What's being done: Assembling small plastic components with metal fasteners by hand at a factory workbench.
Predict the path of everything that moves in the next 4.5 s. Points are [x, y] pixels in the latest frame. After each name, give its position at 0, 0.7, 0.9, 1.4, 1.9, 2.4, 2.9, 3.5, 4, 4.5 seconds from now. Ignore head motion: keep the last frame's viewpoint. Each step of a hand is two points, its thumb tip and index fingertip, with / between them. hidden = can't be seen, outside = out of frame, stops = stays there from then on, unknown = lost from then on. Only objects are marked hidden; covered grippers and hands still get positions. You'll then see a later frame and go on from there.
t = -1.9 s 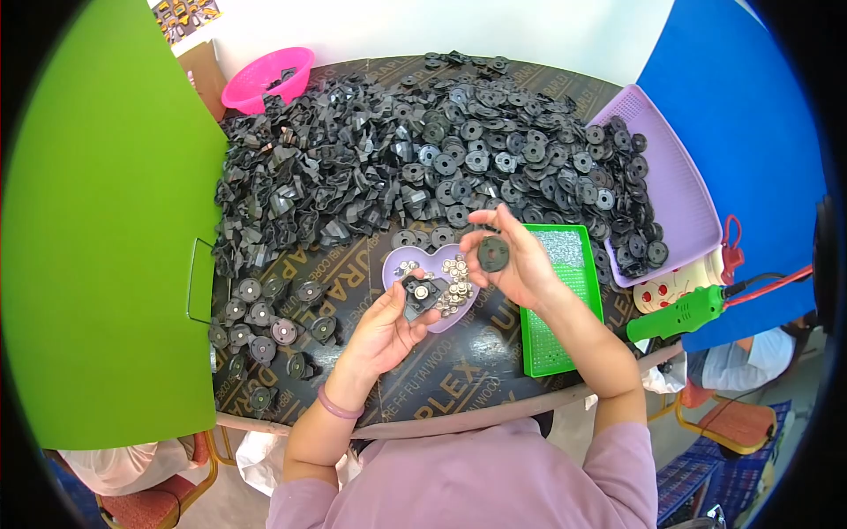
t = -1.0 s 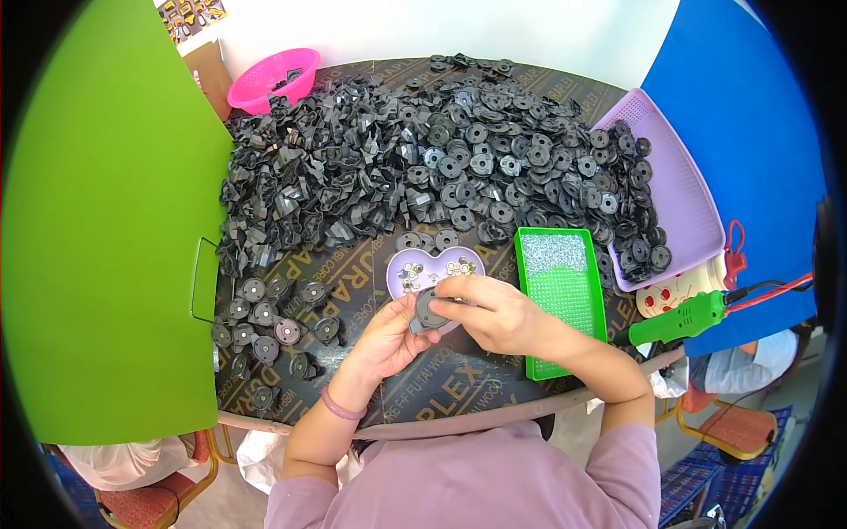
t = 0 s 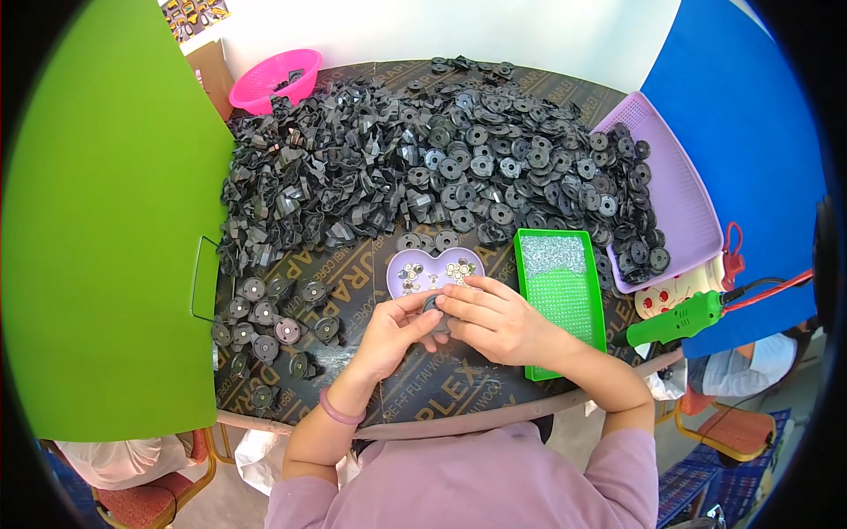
black plastic disc: [435, 309] [362, 324] [353, 318] stops
black plastic base: hidden hidden hidden hidden [425, 277] [435, 291] [418, 285] [401, 279] [437, 295] [442, 301]
small metal nut: hidden hidden hidden hidden [466, 254] [439, 282] [418, 279] [399, 273] hidden hidden
black plastic disc: hidden hidden hidden hidden hidden hidden hidden [445, 246] [444, 281] [440, 288]
left hand: [429, 310]/[443, 292] [356, 310]/[350, 294] [344, 274]/[342, 250] [347, 235]/[338, 226] [406, 265]/[421, 266] [419, 281]/[436, 268] [394, 277]/[411, 257] [378, 273]/[394, 250] [420, 289]/[430, 266] [421, 292]/[429, 271]
right hand: [461, 333]/[460, 324] [474, 311]/[468, 297] [454, 299]/[442, 285] [444, 281]/[443, 270] [467, 259]/[463, 256] [450, 294]/[446, 285] [477, 230]/[468, 210] [461, 264]/[462, 255] [456, 265]/[462, 265] [446, 276]/[459, 277]

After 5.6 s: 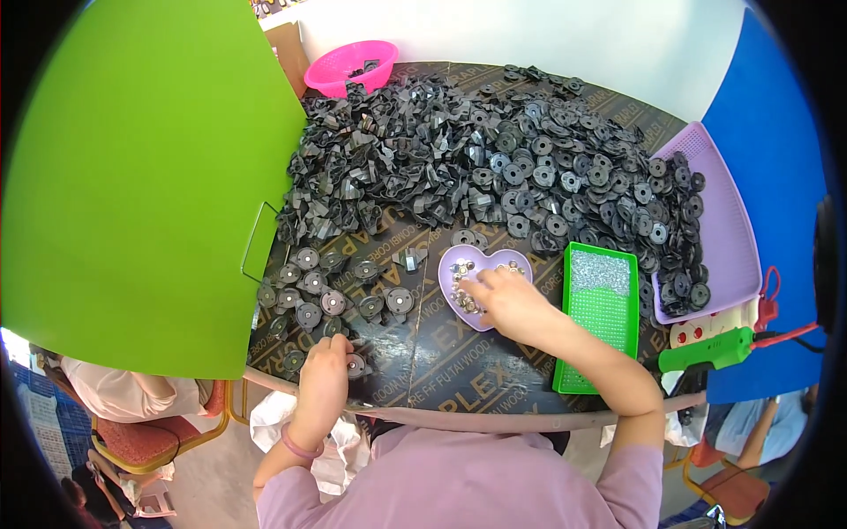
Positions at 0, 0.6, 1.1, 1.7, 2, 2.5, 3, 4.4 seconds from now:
black plastic base: [410, 259] hidden hidden [491, 297] [493, 310] [457, 283] [461, 285] [482, 316]
small metal nut: hidden hidden [502, 269] [519, 288] [492, 284] [454, 279] [459, 282] hidden
black plastic disc: hidden hidden hidden hidden hidden hidden [497, 240] [483, 308]
left hand: [348, 358]/[347, 350] [414, 255]/[420, 245] [426, 300]/[437, 274] [466, 278]/[494, 276] [477, 291]/[504, 290] [430, 270]/[459, 264] [432, 273]/[459, 264] [474, 308]/[479, 280]
right hand: [485, 309]/[473, 288] [503, 275]/[508, 274] [510, 270]/[510, 263] [523, 285]/[527, 278] [516, 326]/[510, 305] [479, 233]/[487, 229] [517, 255]/[515, 249] [503, 303]/[505, 288]

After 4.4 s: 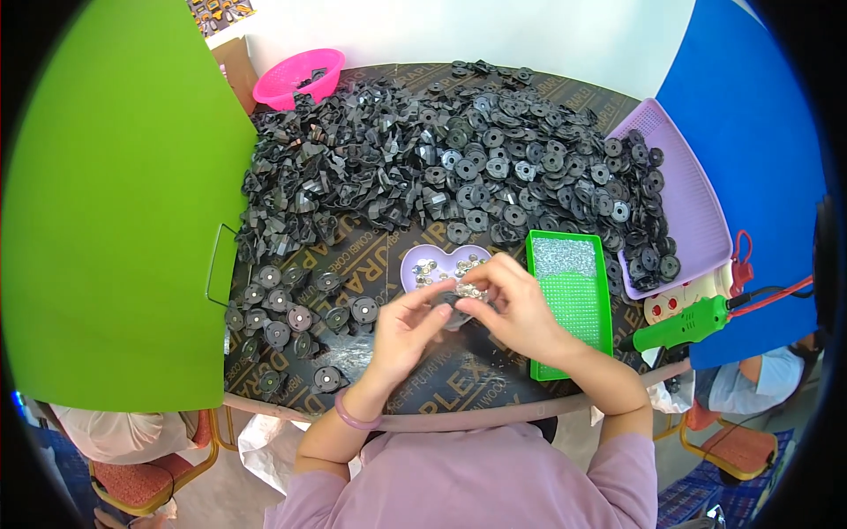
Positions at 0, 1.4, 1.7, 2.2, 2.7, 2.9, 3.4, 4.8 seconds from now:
black plastic disc: [450, 307] hidden [362, 261] stops
black plastic base: hidden [381, 257] [445, 288] [462, 304] [470, 315] [469, 306] [451, 294] [458, 299]
small metal nut: hidden hidden hidden hidden [470, 307] [467, 303] [450, 290] hidden
left hand: [442, 308]/[444, 278] [364, 231]/[385, 228] [423, 280]/[448, 267] [445, 297]/[469, 287] [452, 307]/[476, 296] [445, 304]/[469, 289] [430, 294]/[448, 274] [436, 296]/[453, 275]
right hand: [470, 299]/[471, 284] [472, 266]/[463, 260] [484, 277]/[477, 254] [475, 301]/[478, 294] [474, 310]/[477, 297] [493, 247]/[494, 229] [461, 233]/[465, 222] [480, 275]/[476, 270]

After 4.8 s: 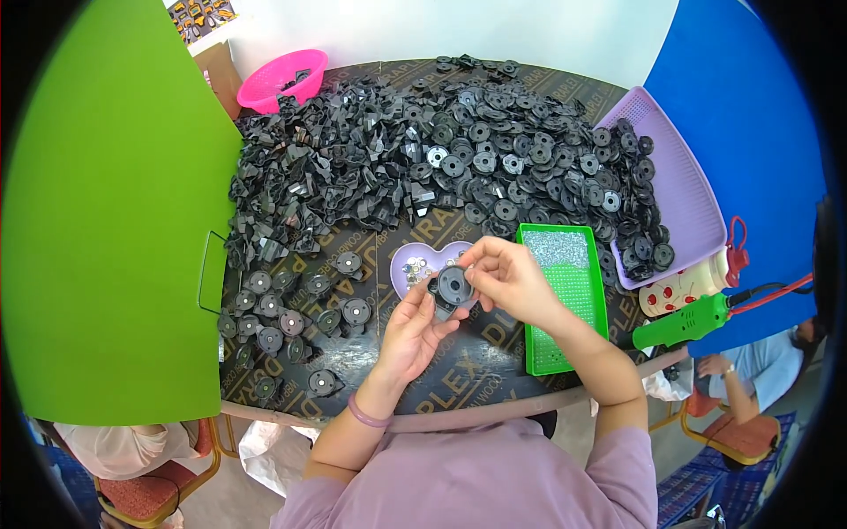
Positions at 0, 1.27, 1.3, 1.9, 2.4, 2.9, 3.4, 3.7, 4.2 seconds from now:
black plastic disc: [453, 284] [447, 297] [445, 300] [367, 363] [349, 354] stops
black plastic base: hidden hidden hidden hidden hidden [367, 150] [398, 269] stops
left hand: [425, 295]/[440, 274] [432, 302]/[443, 280] [435, 305]/[444, 282] [368, 359]/[360, 348] [385, 224]/[389, 201] [380, 161]/[368, 135] [358, 263]/[380, 246] [368, 262]/[390, 248] [364, 273]/[392, 248]
right hand: [467, 273]/[463, 268] [455, 284]/[461, 280] [455, 288]/[460, 282] [493, 228]/[494, 206] [507, 196]/[506, 190] [519, 190]/[520, 181] [494, 230]/[487, 220] [499, 234]/[488, 220] [474, 244]/[473, 238]

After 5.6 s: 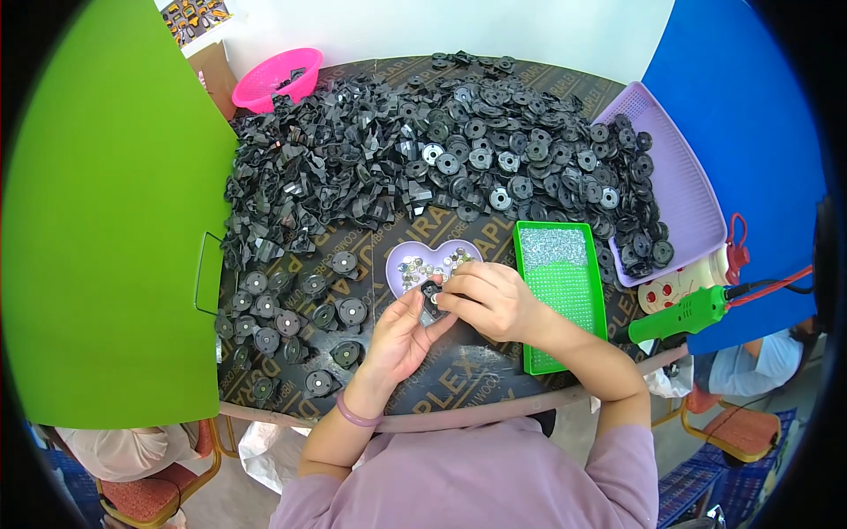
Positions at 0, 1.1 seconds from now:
right hand: [459, 310]/[448, 296] [489, 267]/[490, 246]

